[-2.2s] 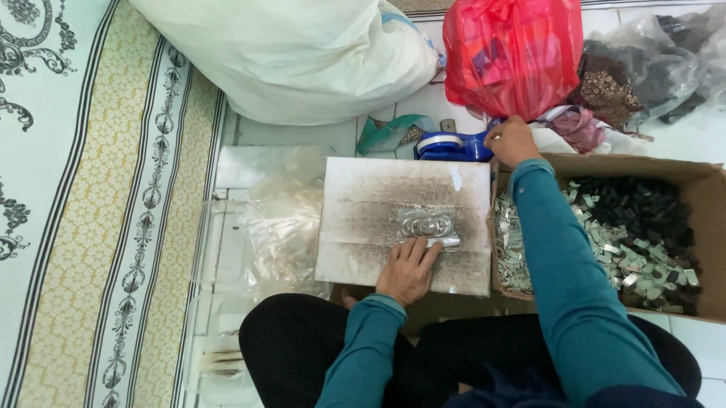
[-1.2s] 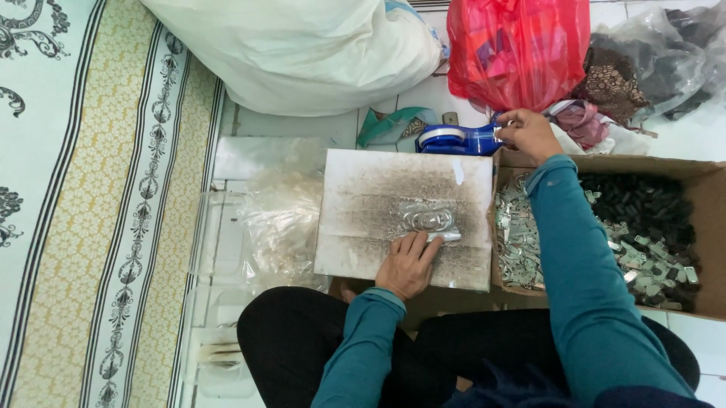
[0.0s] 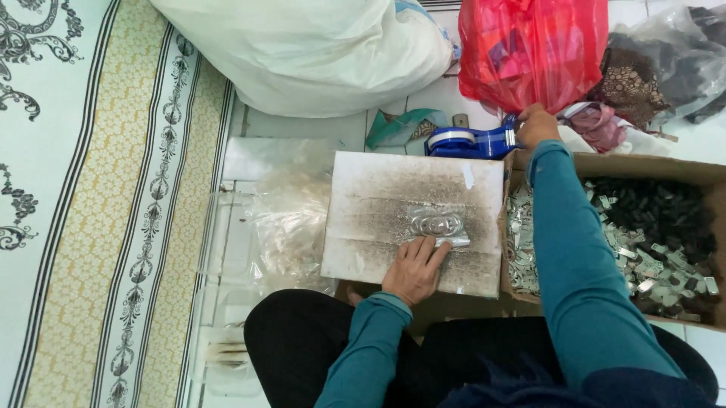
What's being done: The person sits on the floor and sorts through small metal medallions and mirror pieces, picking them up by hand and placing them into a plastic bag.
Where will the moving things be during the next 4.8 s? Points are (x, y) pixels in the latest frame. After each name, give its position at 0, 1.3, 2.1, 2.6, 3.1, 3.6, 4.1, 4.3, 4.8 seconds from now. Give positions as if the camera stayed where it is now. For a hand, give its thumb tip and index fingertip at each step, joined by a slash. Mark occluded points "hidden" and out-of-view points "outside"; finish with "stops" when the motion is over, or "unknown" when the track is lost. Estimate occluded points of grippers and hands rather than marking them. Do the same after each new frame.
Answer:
small clear plastic packet of medallions: (438, 224) (428, 224) (426, 220) (435, 219) (436, 217) (435, 217) (332, 242) (244, 282) (226, 324)
left hand: (436, 260)/(448, 245) (439, 262)/(446, 247) (442, 261)/(447, 248) (435, 255)/(444, 238) (433, 243)/(439, 234) (426, 241)/(431, 230) (318, 238)/(316, 238) (232, 280)/(227, 277) (209, 328)/(208, 329)
right hand: (520, 135)/(523, 121) (451, 247)/(426, 211) (447, 236)/(428, 197) (449, 226)/(451, 194) (443, 244)/(444, 229) (440, 242)/(437, 236) (325, 253)/(323, 248) (230, 292)/(227, 285) (233, 318)/(230, 319)

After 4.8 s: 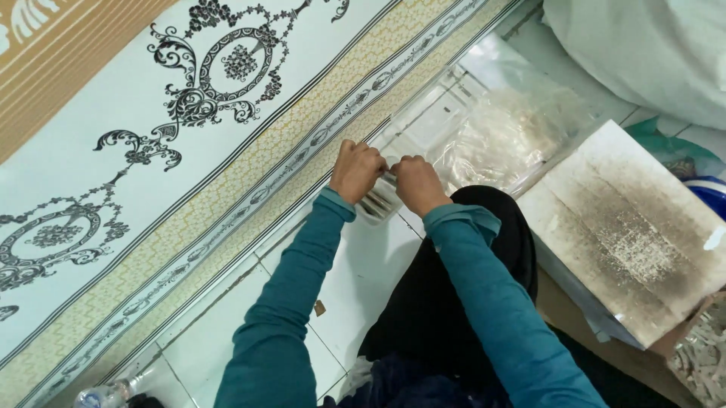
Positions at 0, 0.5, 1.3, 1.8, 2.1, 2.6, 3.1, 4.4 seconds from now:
teal and patterned cloth: (674, 148) (674, 148) (674, 148) (674, 148) (674, 148) (674, 148) (674, 148) (707, 195)
left hand: (381, 170)/(382, 170) (376, 189)/(379, 190) (438, 142)/(456, 133) (665, 298)/(689, 303) (680, 330)/(700, 338) (661, 335)/(670, 335) (668, 209)/(679, 202) (672, 181)/(691, 176)
right hand: (404, 178)/(399, 177) (402, 198)/(404, 201) (445, 159)/(432, 147) (710, 335)/(704, 317) (716, 356)/(710, 345) (713, 362)/(706, 345) (687, 261)/(686, 242) (662, 243)/(662, 234)

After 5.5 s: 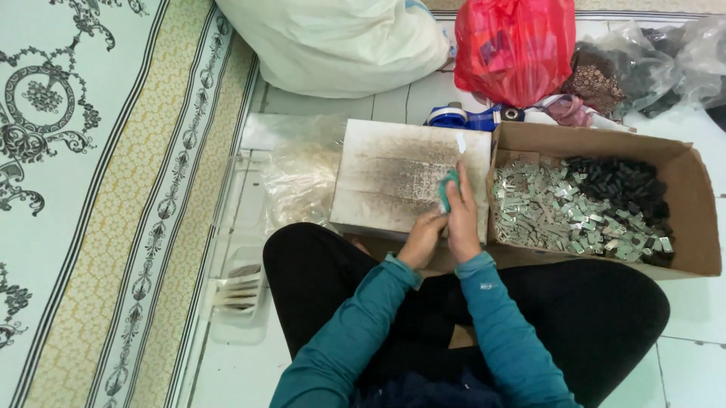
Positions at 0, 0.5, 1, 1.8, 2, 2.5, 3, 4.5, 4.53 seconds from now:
teal and patterned cloth: (448, 190) (407, 210) (410, 199) (418, 188) (409, 175) (410, 115) (396, 109) stops
left hand: (452, 214)/(456, 218) (401, 188)/(402, 171) (404, 192)/(410, 178) (411, 183)/(414, 174) (413, 175)/(412, 171) (400, 142)/(394, 128) (457, 171)/(461, 158) (502, 209)/(503, 203) (502, 210)/(502, 204)
right hand: (449, 180)/(458, 159) (405, 227)/(407, 200) (401, 228)/(408, 197) (420, 202)/(417, 195) (422, 180)/(415, 175) (422, 119)/(422, 111) (480, 158)/(478, 149) (524, 202)/(517, 198) (524, 201)/(517, 197)

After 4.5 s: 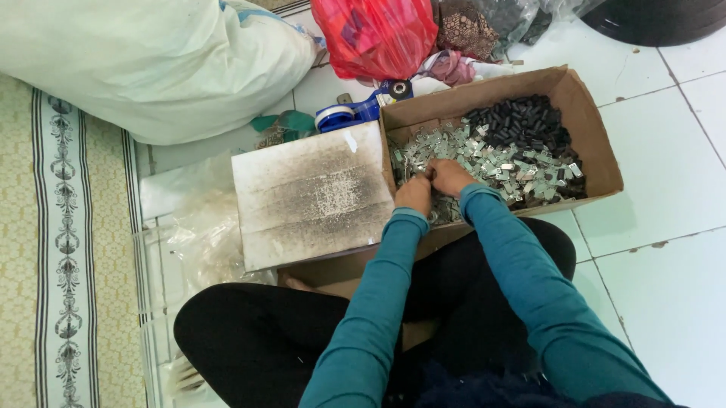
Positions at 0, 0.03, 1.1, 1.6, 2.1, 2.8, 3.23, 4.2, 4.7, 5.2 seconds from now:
round silver medallion: hidden hidden (408, 184) (346, 199) (346, 188) (338, 194) stops
round silver medallion: hidden hidden hidden hidden hidden hidden (414, 176) (355, 190) stops
left hand: (420, 191)/(419, 184) (420, 192)/(419, 186) (407, 189)/(405, 177) (339, 203)/(336, 191) (339, 196)/(340, 181) (427, 200)/(426, 202) (410, 183)/(410, 165) (384, 177)/(386, 168) (419, 192)/(425, 195) (417, 195)/(419, 197)
right hand: (434, 179)/(428, 176) (433, 179)/(427, 177) (412, 175)/(408, 173) (351, 198)/(341, 188) (363, 187)/(354, 176) (441, 190)/(442, 191) (413, 174)/(417, 167) (398, 161)/(395, 150) (436, 186)/(434, 178) (430, 184)/(428, 181)

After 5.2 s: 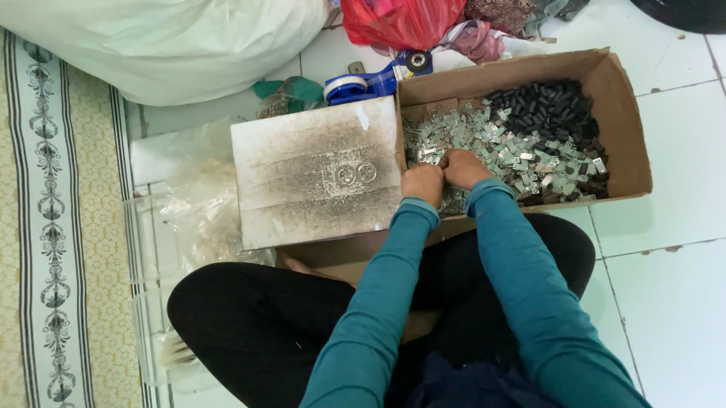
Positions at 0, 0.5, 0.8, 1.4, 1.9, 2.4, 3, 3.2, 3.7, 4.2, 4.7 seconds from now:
round silver medallion: hidden (445, 161) (444, 164) (436, 167) (368, 182) (365, 182) stops
round silver medallion: hidden hidden hidden hidden hidden hidden hidden hidden (402, 163) (351, 163) (357, 162)
left hand: (429, 181)/(430, 182) (432, 168)/(434, 156) (437, 167)/(435, 159) (437, 170)/(433, 167) (358, 184)/(354, 184) (389, 176)/(392, 164) (439, 187)/(437, 188) (437, 183)/(436, 184) (406, 166)/(401, 160) (348, 175)/(344, 159) (425, 163)/(434, 153)
right hand: (444, 170)/(441, 167) (451, 162)/(447, 155) (452, 170)/(446, 149) (440, 166)/(434, 148) (365, 180)/(359, 170) (410, 159)/(406, 151) (446, 182)/(438, 171) (445, 183)/(438, 173) (410, 156)/(406, 148) (358, 155)/(352, 147) (446, 155)/(442, 148)

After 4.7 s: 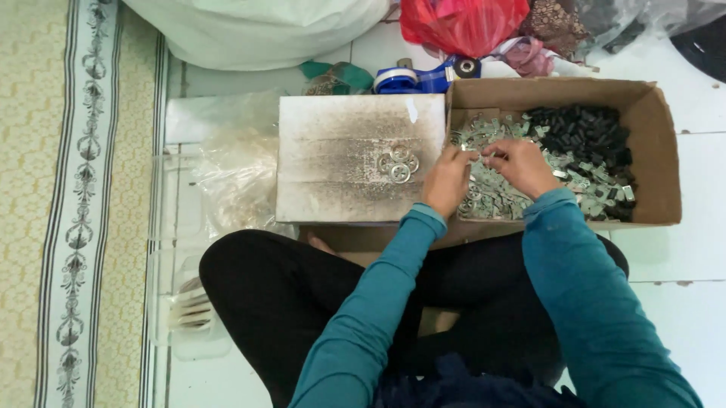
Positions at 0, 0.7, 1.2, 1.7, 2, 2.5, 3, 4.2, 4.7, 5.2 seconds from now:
round silver medallion: hidden hidden (458, 157) (397, 164) stops
round silver medallion: hidden hidden hidden hidden hidden hidden (464, 169) (394, 177) stops
left hand: (465, 164)/(475, 156) (467, 190)/(466, 193) (460, 163)/(462, 156) (393, 167)/(391, 151) (441, 173)/(450, 160) (458, 179)/(456, 180) (465, 177)/(470, 158) (459, 180)/(461, 181) (458, 180)/(458, 186) (466, 171)/(473, 160)
right hand: (486, 160)/(483, 153) (485, 183)/(474, 174) (466, 158)/(467, 151) (416, 174)/(404, 157) (456, 155)/(451, 147) (462, 184)/(459, 184) (465, 171)/(471, 164) (464, 177)/(460, 171) (477, 200)/(471, 198) (482, 173)/(485, 170)

